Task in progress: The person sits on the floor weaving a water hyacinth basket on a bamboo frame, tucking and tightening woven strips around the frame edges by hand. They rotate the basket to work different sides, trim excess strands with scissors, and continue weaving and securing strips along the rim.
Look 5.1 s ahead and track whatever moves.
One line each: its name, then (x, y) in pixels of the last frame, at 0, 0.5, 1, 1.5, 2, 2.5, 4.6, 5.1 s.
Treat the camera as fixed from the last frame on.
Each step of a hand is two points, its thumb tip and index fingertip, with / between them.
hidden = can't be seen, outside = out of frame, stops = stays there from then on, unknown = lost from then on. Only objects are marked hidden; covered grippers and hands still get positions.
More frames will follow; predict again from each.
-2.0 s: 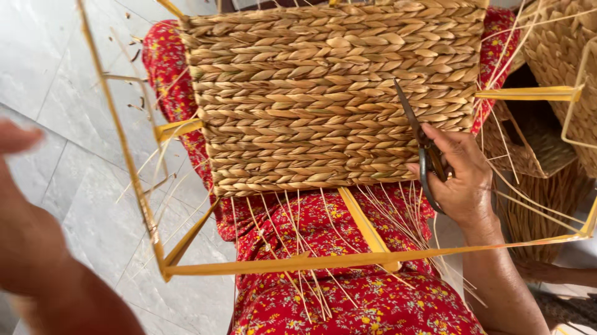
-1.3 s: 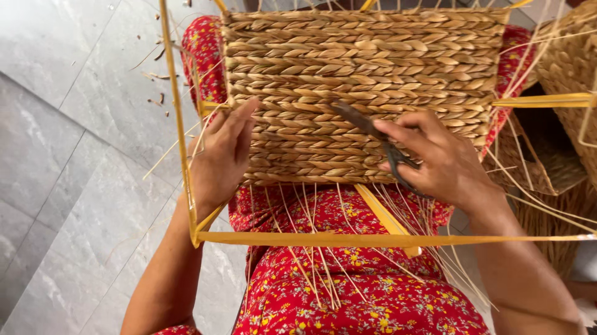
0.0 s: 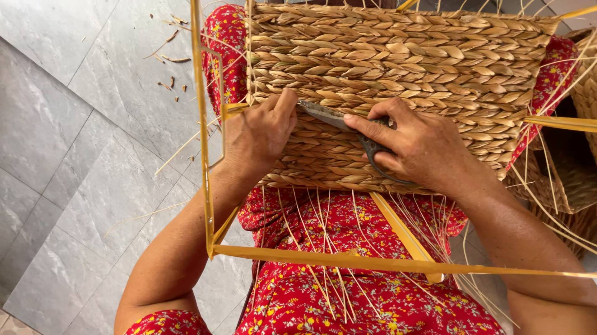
yellow basket frame with woven base: (387, 107) (385, 108) (379, 121) (385, 114) (386, 111) (380, 118) (378, 74) (346, 38)
dark metal scissors: (359, 133) (354, 134) (476, 136) (433, 171) (392, 150) (478, 168) hidden hidden
left hand: (294, 110)/(285, 109) (294, 112)/(289, 107) (283, 135)/(286, 129) (251, 139)/(251, 130) (277, 150)/(284, 135) (280, 167)/(289, 157) (247, 95)/(270, 92) (244, 77)/(271, 62)
right hand: (379, 159)/(347, 120) (370, 159)/(337, 120) (432, 167)/(465, 120) (429, 202)/(437, 155) (402, 178)/(397, 137) (446, 197)/(479, 160) (533, 173)/(521, 142) (485, 65)/(497, 43)

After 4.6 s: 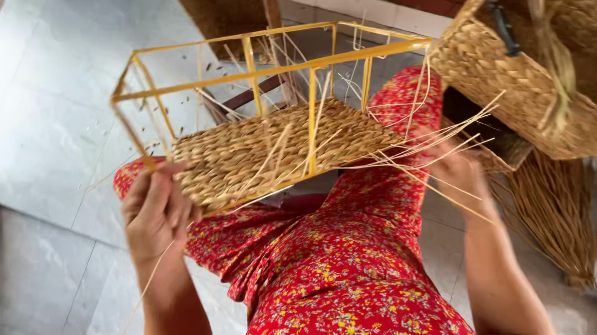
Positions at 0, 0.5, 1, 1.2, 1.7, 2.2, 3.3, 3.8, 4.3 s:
yellow basket frame with woven base: (280, 126) (240, 111) (274, 102) (275, 105) (273, 96) (287, 117) (288, 110) stops
dried water hyacinth strip: hidden hidden hidden hidden hidden hidden (569, 82) outside (533, 179)
small dark wooden stool: (250, 98) (250, 98) (250, 98) (250, 98) (249, 109) (273, 129) (280, 129) stops
left hand: (156, 177)/(178, 169) (152, 165)/(175, 148) (150, 144)/(147, 126) (128, 187)/(130, 178) (187, 159)/(183, 149) (207, 189)/(208, 178) (175, 198)/(174, 189) (171, 201)/(170, 198) (256, 221)/(255, 213)
right hand: (441, 151)/(424, 132) (359, 89)/(361, 72) (376, 79)/(371, 75) (399, 102)/(401, 88) (274, 165)/(267, 151) (283, 170)/(280, 158) (582, 66)/(589, 69) outside/(596, 52) (538, 139)/(542, 133)

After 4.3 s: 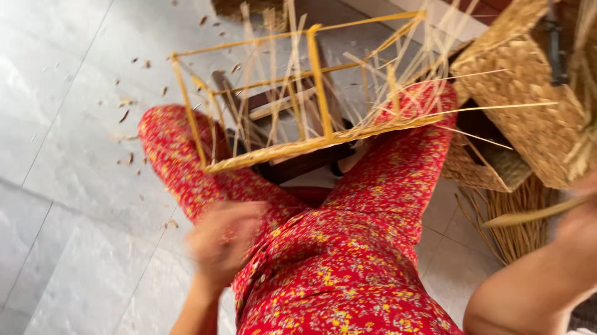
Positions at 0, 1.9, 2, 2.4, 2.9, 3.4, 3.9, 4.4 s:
yellow basket frame with woven base: (308, 100) (308, 100) (308, 100) (300, 94) (289, 94) (288, 93) (290, 93) (278, 98)
dried water hyacinth strip: (546, 212) hidden (462, 235) (303, 202) (279, 199) (276, 197) (271, 195) (247, 195)
left hand: (252, 218)/(252, 211) (256, 247)/(259, 244) (219, 223)/(223, 212) (217, 169)/(200, 134) (229, 171)/(200, 132) (226, 172)/(199, 140) (224, 171)/(201, 139) (226, 185)/(225, 187)

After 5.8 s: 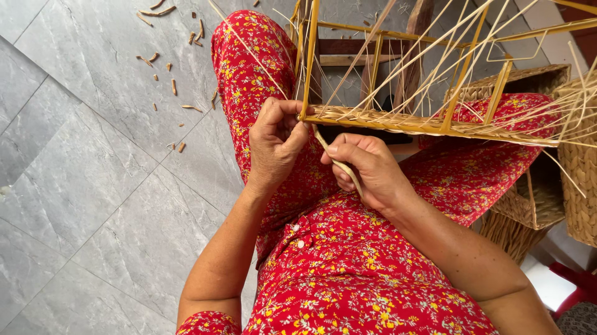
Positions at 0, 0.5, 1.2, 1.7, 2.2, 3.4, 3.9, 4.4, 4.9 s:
yellow basket frame with woven base: (438, 74) (437, 75) (440, 75) (440, 76) (441, 75) (445, 61) (447, 63) (417, 69) (443, 72)
dried water hyacinth strip: (345, 169) (346, 163) (335, 164) (335, 165) (318, 141) outside outside (313, 16) (309, 43)
left hand: (306, 121)/(307, 108) (306, 122)/(307, 107) (295, 110)/(310, 104) (301, 107)/(309, 111) (277, 110)/(281, 107) (305, 110)/(300, 103) (302, 112)/(299, 103) (301, 115)/(295, 109) (299, 115)/(290, 108)
right hand: (334, 146)/(332, 160) (338, 139)/(332, 151) (324, 134)/(313, 137) (326, 133)/(314, 140) (316, 139)/(315, 131) outside unknown

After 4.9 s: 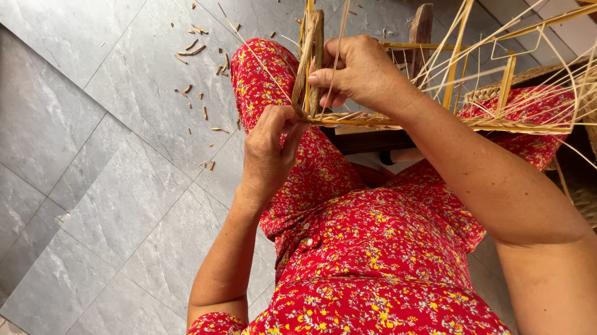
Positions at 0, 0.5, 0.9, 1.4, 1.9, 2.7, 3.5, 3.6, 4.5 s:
yellow basket frame with woven base: (438, 73) (439, 76) (443, 74) (445, 74) (440, 76) (440, 76) (453, 66) (470, 71) (442, 74)
dried water hyacinth strip: (313, 61) (320, 63) (322, 61) (309, 73) (317, 72) (340, 230) (390, 68) (303, 5) (330, 29)
left hand: (306, 124)/(297, 117) (315, 124)/(308, 115) (307, 122)/(306, 106) (305, 125)/(302, 111) (303, 118)/(303, 110) (299, 118)/(295, 107) (307, 125)/(313, 112) stops
right hand: (314, 74)/(315, 74) (321, 75)/(316, 74) (320, 74)/(316, 75) (315, 97)/(318, 95) (320, 140)/(313, 127) (323, 182)/(312, 168) (365, 94)/(352, 95) (320, 30)/(313, 32) outside/(350, 11)

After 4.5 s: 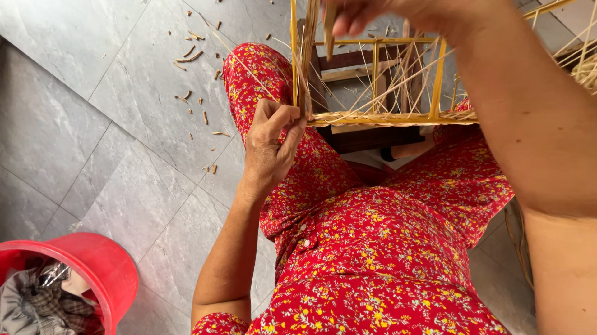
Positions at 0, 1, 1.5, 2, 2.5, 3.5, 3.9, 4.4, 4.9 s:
dried water hyacinth strip: (315, 33) (309, 76) (317, 75) (318, 169) (351, 210) (324, 11) (326, 35) (328, 61) (325, 63)
left hand: (305, 121)/(301, 115) (306, 125)/(301, 114) (302, 117)/(296, 114) (301, 117)/(298, 117) (304, 109)/(300, 106) (310, 116)/(302, 104) (314, 126)/(308, 105) (314, 127)/(310, 119) (313, 128)/(307, 111)
right hand: (338, 1)/(333, 13) (313, 97)/(312, 99) (410, 158)/(401, 135) (324, 220)/(319, 218) (332, 169)/(321, 158) outside unknown

